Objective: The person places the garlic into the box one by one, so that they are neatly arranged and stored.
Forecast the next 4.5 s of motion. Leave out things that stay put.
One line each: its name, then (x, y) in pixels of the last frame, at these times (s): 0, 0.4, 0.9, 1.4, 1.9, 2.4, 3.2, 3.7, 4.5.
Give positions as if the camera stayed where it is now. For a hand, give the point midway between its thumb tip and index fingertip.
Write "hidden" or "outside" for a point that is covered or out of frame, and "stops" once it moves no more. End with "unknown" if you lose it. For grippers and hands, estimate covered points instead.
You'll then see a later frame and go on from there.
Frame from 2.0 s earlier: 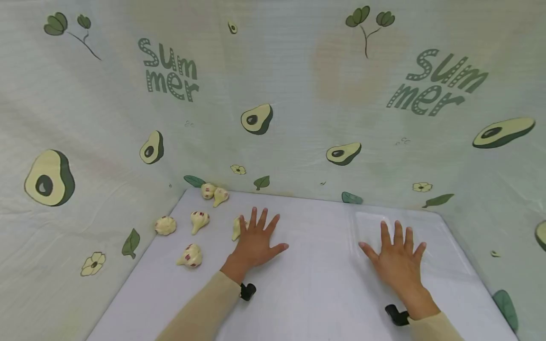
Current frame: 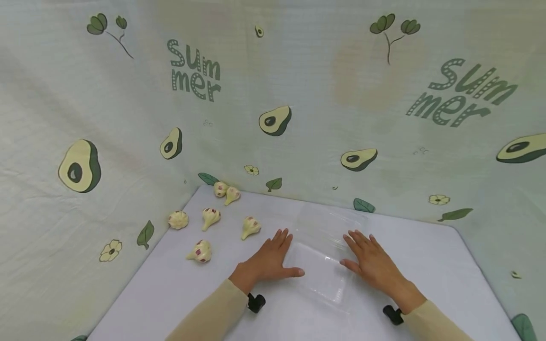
clear plastic clamshell box: (327, 254) (318, 248) stops
left hand: (299, 256) (298, 270) unknown
right hand: (347, 253) (353, 243) (353, 264) (354, 269) (357, 258) (357, 260) (359, 259) stops

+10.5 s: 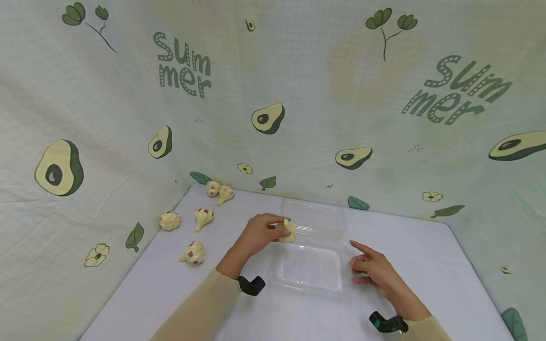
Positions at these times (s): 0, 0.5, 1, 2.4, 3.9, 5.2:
garlic bulb: (288, 231) (320, 244) (331, 252) stops
left hand: (292, 230) (327, 244) (337, 251) (338, 254) (313, 226) (195, 242)

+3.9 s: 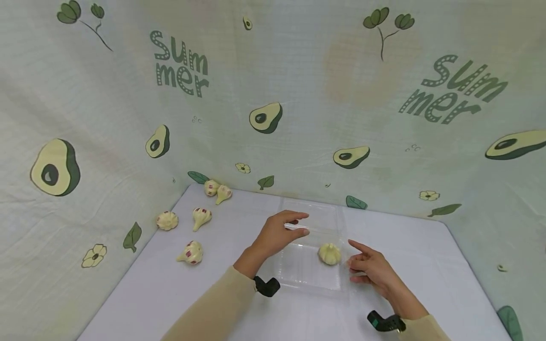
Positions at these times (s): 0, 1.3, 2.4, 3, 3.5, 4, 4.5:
garlic bulb: (193, 253) (193, 253) (190, 249) (188, 247) (189, 245) (194, 242) (204, 241)
left hand: (311, 225) (193, 242) (189, 252) (190, 249) (192, 245) (196, 243) (204, 237)

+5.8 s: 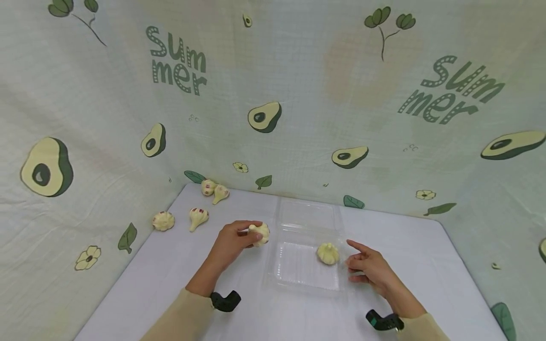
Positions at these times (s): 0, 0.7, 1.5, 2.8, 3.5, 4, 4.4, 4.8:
garlic bulb: (259, 234) (299, 243) (307, 249) stops
left hand: (262, 233) (305, 245) (313, 251) (313, 251) (301, 229) (266, 218) (220, 204) (199, 206)

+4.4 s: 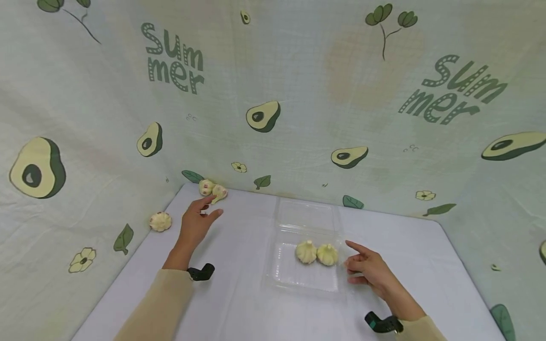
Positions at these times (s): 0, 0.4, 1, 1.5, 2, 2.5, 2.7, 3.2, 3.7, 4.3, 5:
garlic bulb: (196, 218) (196, 218) (197, 216) (197, 216) (199, 217) (208, 213) (212, 210) (225, 213) (234, 217) (250, 229) (282, 243)
left hand: (217, 204) (196, 206) (192, 214) (192, 217) (195, 218) (209, 211) (212, 208) (225, 213) (234, 218) (252, 227) (285, 244)

